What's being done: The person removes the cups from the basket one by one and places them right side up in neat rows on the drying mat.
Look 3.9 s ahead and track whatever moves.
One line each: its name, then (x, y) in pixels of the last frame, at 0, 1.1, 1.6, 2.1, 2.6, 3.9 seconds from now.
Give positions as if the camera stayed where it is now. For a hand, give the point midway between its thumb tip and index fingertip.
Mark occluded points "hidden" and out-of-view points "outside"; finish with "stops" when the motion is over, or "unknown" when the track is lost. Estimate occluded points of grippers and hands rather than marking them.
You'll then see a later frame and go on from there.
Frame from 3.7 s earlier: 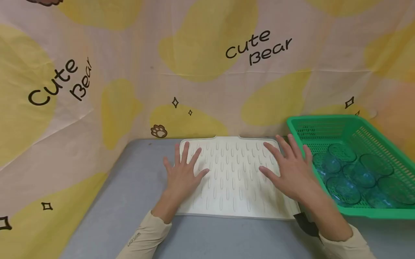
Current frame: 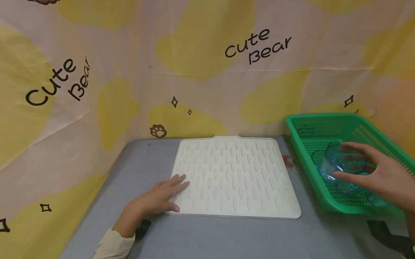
clear blue cup: (341, 162) (336, 163) (319, 164) (300, 166) (280, 167) (241, 159)
right hand: (336, 158) (328, 159) (314, 160) (295, 162) (272, 163) (236, 157)

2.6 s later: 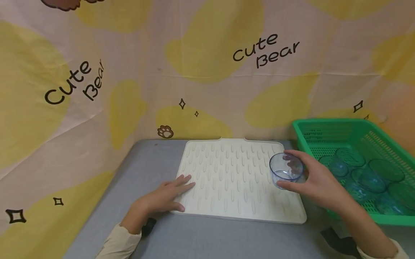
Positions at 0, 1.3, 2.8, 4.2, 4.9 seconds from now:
clear blue cup: (286, 170) (247, 161) (215, 151) stops
right hand: (278, 166) (241, 159) (212, 148) (250, 169) (340, 164)

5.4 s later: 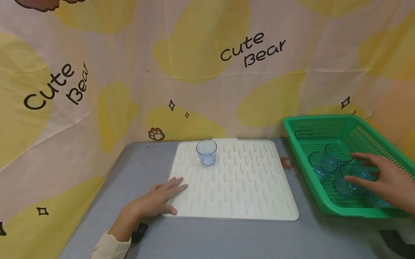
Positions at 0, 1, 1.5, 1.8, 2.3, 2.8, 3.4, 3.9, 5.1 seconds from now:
clear blue cup: (350, 179) (352, 180) (352, 181) (355, 177) (356, 173) (355, 171) (354, 169) (350, 170) (335, 173)
right hand: (346, 164) (354, 178) (355, 180) (352, 174) (350, 169) (344, 166) (344, 166) (340, 167) (327, 171)

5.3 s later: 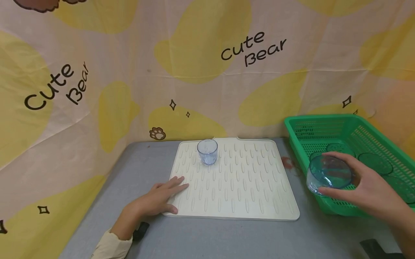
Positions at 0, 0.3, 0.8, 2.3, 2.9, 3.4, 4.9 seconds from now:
clear blue cup: (329, 175) (317, 177) (294, 181) (257, 167) (245, 164) (238, 158) (231, 152)
right hand: (322, 173) (310, 174) (285, 177) (249, 165) (238, 160) (233, 154) (232, 148)

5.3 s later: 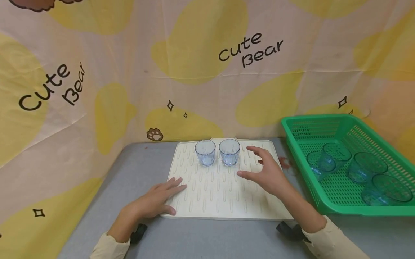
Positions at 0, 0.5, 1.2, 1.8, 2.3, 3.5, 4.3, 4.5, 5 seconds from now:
clear blue cup: (320, 165) (320, 165) (320, 165) (320, 165) (321, 168) (324, 174) (327, 175) (327, 174) (332, 167)
right hand: (241, 159) (267, 168) (322, 162) (327, 168) (327, 170) (327, 174) (324, 175) (325, 174) (330, 165)

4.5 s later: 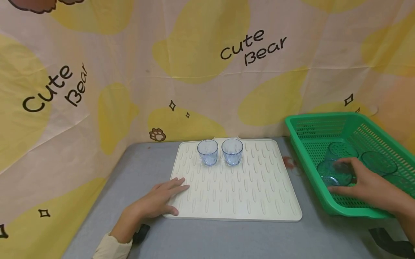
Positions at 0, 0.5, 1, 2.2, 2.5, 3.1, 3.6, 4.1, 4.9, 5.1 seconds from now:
clear blue cup: (333, 175) (338, 167) (337, 164) (327, 169) (325, 171) (311, 179) (294, 186) (277, 186) (270, 184) (268, 181)
right hand: (331, 175) (336, 165) (332, 162) (325, 167) (322, 169) (306, 179) (289, 184) (271, 184) (264, 182) (263, 179)

